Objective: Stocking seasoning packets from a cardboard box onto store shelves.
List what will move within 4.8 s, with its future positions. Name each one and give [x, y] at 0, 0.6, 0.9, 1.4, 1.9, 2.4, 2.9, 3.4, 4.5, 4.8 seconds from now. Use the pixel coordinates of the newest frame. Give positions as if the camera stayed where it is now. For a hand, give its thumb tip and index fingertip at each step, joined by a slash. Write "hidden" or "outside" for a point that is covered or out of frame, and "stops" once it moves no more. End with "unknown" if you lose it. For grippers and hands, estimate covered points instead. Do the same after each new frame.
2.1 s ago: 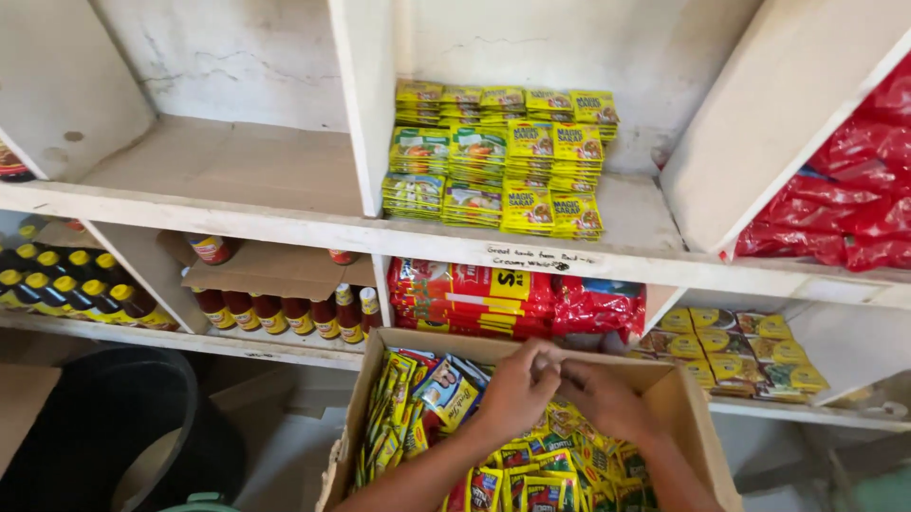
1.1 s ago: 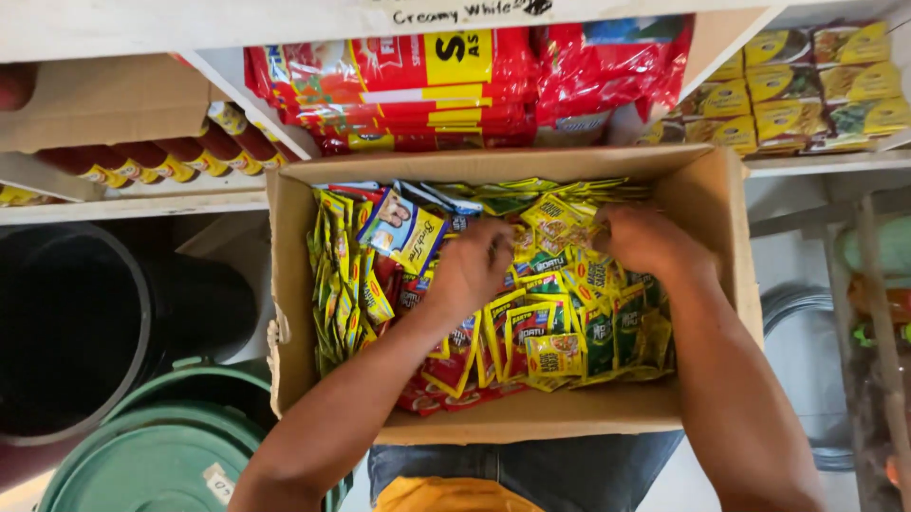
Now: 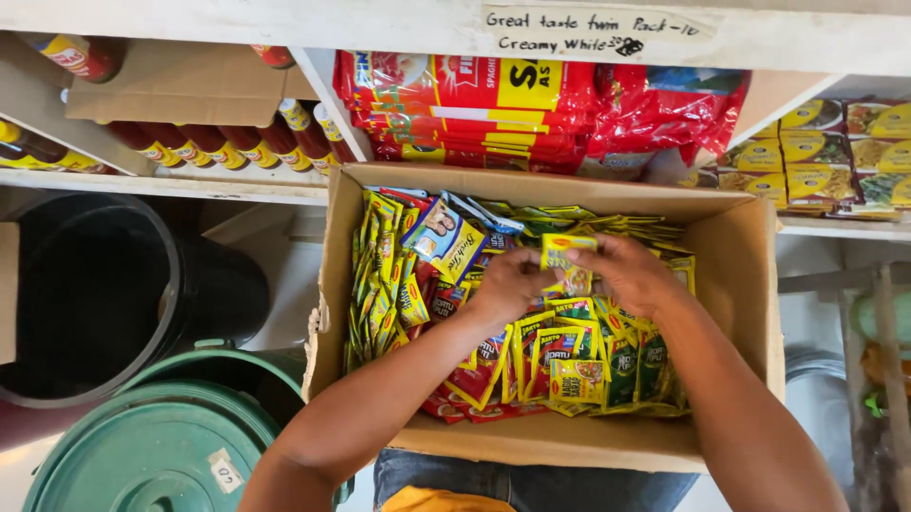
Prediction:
yellow Magic Sarap seasoning packet: [568, 263] [554, 256] [554, 250] [578, 220] [701, 68] outside outside outside outside outside
left hand: [562, 273]/[554, 274] [543, 249]/[540, 263] [543, 245]/[540, 261] [551, 233]/[555, 223] [648, 155]/[650, 93] outside outside outside outside [605, 13]/outside
right hand: [572, 256]/[562, 251] [566, 258]/[557, 256] [575, 252]/[569, 249] [609, 220]/[603, 214] [738, 51]/[719, 38] outside outside outside outside outside

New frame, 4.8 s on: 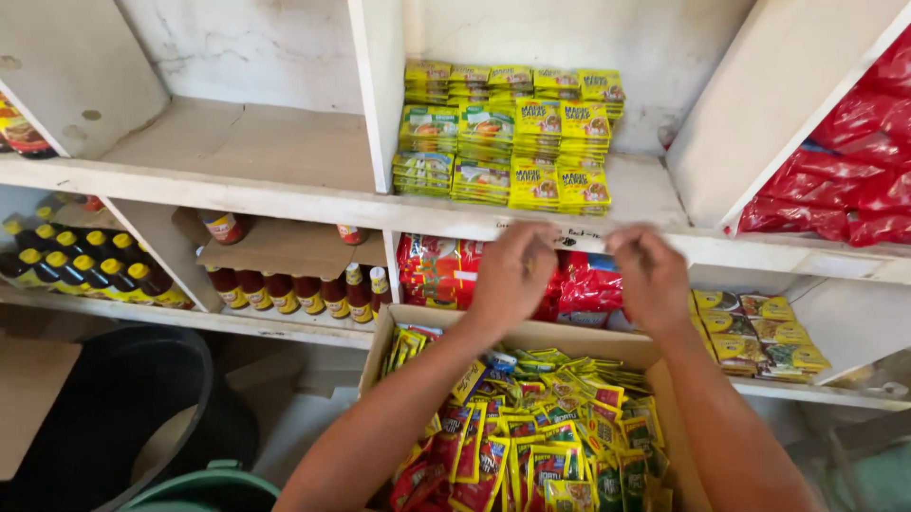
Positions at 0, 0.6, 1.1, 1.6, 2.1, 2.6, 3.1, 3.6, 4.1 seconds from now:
yellow Magic Sarap seasoning packet: hidden [564, 387] [569, 394] [544, 393] [554, 400] [553, 406] [556, 393] [562, 377] [542, 353]
left hand: [549, 252]/[554, 236] [548, 416]/[546, 408] [544, 431]/[546, 402] [541, 401]/[538, 401] [543, 389]/[533, 403] [546, 384]/[536, 399] [544, 370]/[535, 385] [549, 385]/[539, 371] [530, 389]/[536, 363]
right hand: [610, 248]/[605, 244] [559, 432]/[564, 427] [585, 418]/[588, 400] [559, 409]/[560, 381] [548, 410]/[551, 409] [565, 383]/[570, 411] [576, 375]/[572, 400] [587, 368]/[582, 376] [568, 372]/[563, 368]

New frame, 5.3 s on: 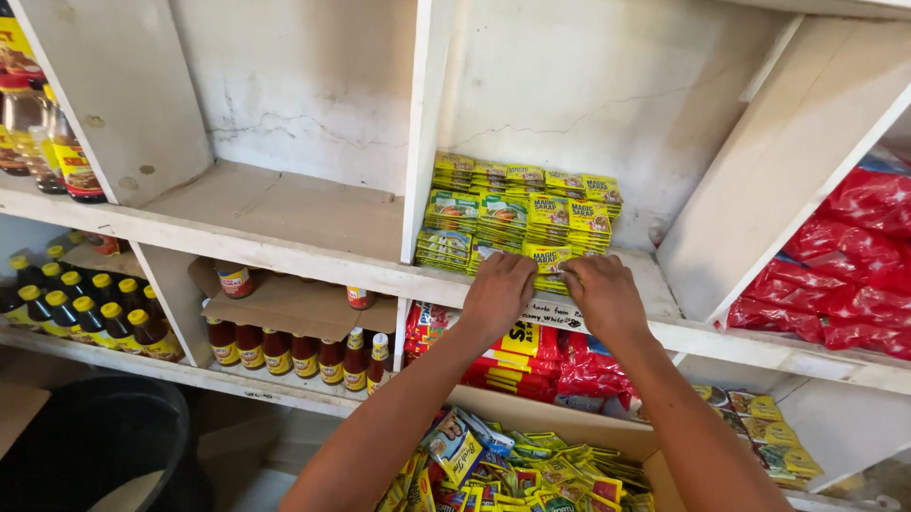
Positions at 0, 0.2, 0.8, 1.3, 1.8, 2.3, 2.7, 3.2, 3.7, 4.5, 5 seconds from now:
left hand: [530, 279]/[530, 271] [529, 283]/[527, 260] [530, 281]/[528, 255] [522, 282]/[523, 252] [537, 455]/[535, 438] [525, 479]/[526, 472] [530, 505]/[534, 495] outside [542, 493]/[533, 500] [549, 484]/[544, 486] [543, 472]/[544, 467]
right hand: [566, 281]/[567, 270] [565, 282]/[567, 270] [549, 274]/[552, 260] [561, 295]/[565, 285] [537, 480]/[535, 471] [551, 497]/[554, 494] [588, 510]/[590, 504] outside [546, 466]/[546, 478] [552, 453]/[551, 482] [564, 463]/[564, 454]

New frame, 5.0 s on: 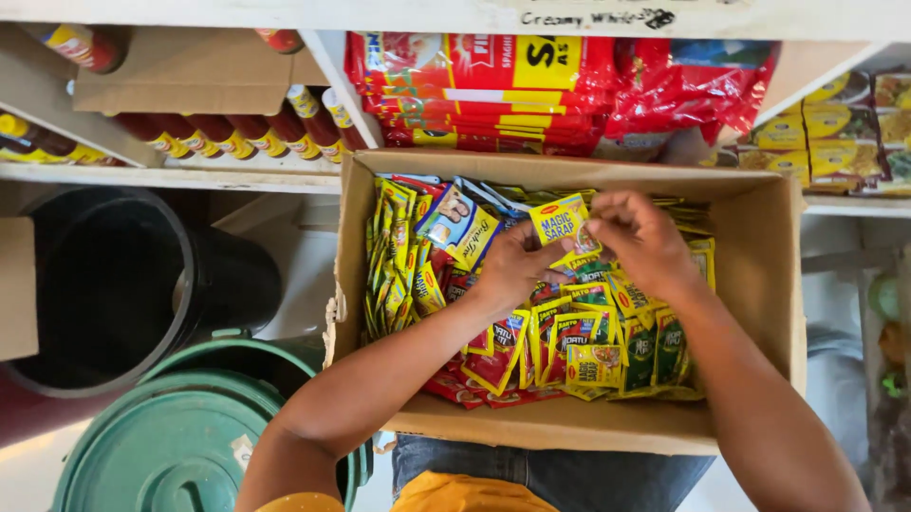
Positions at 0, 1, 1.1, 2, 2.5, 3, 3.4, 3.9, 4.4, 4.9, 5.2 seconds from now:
yellow Magic Sarap seasoning packet: [564, 228] [630, 139] [672, 78] outside outside outside outside outside stops
yellow Magic Sarap seasoning packet: hidden hidden hidden hidden hidden hidden hidden hidden [604, 225] [593, 222] [586, 229]
left hand: [570, 241]/[572, 231] [593, 168]/[599, 145] [625, 119]/[632, 88] outside outside outside outside [623, 76]/[636, 45] [566, 260]/[569, 245] [569, 254]/[568, 236] [580, 244]/[574, 210]
right hand: [599, 221]/[600, 208] [668, 143]/[660, 127] [716, 88]/[704, 69] outside outside outside outside [694, 80]/[685, 67] [642, 236]/[637, 226] [609, 234]/[613, 218] [605, 240]/[609, 238]

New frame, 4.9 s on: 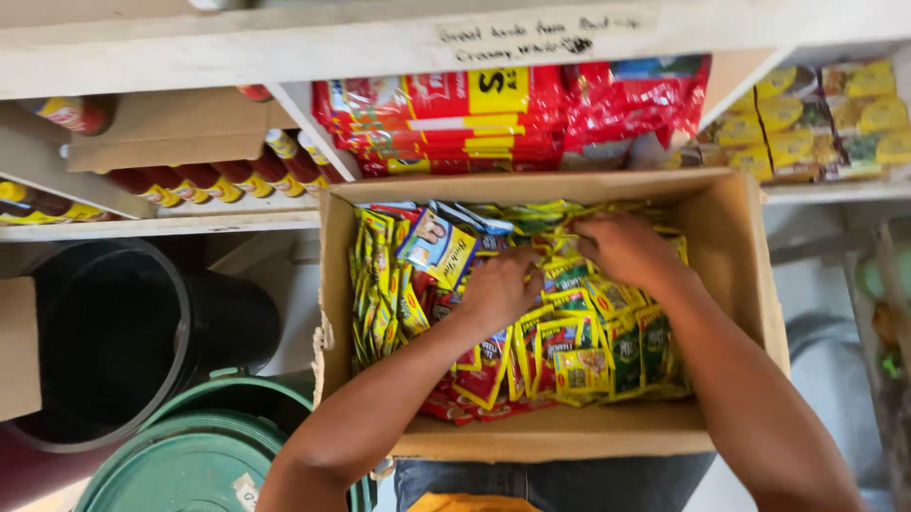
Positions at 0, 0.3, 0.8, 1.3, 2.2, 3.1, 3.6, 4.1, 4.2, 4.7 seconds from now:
yellow Magic Sarap seasoning packet: [561, 245] [554, 252] [557, 259] [551, 256] [537, 190] outside outside outside outside outside
left hand: [539, 276]/[537, 260] [547, 267]/[540, 236] [547, 267]/[542, 265] [543, 259]/[528, 265] [506, 256]/[519, 231] outside outside outside outside outside
right hand: [576, 254]/[579, 239] [570, 261]/[575, 259] [568, 265]/[575, 268] [565, 266]/[568, 268] [571, 239]/[567, 216] outside outside outside outside outside

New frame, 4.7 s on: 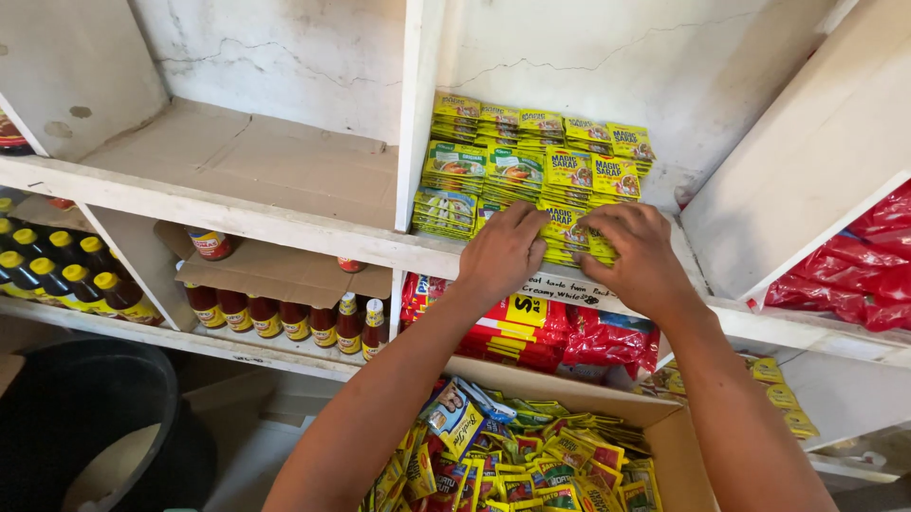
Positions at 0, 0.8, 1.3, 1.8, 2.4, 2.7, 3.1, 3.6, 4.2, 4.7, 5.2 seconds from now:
yellow Magic Sarap seasoning packet: [564, 223] [578, 235] stops
yellow Magic Sarap seasoning packet: hidden hidden [565, 436] [566, 452] [563, 465] [569, 460] [566, 459] [567, 442] [559, 425] [595, 358] [624, 229]
left hand: [536, 240]/[544, 218] [569, 444]/[567, 436] [549, 464]/[548, 454] [564, 449]/[559, 438] [553, 484]/[555, 475] [558, 463]/[555, 456] [555, 468]/[564, 457] [542, 433]/[547, 426] [545, 426]/[547, 427] [574, 364]/[573, 360] [599, 259]/[597, 241]
right hand: [582, 261]/[587, 224] [574, 447]/[571, 436] [574, 469]/[574, 443] [585, 457]/[589, 461] [580, 492]/[579, 479] [575, 467]/[578, 458] [577, 471]/[580, 458] [580, 437]/[577, 425] [578, 434]/[572, 427] [621, 366]/[616, 358] [646, 235]/[642, 231]

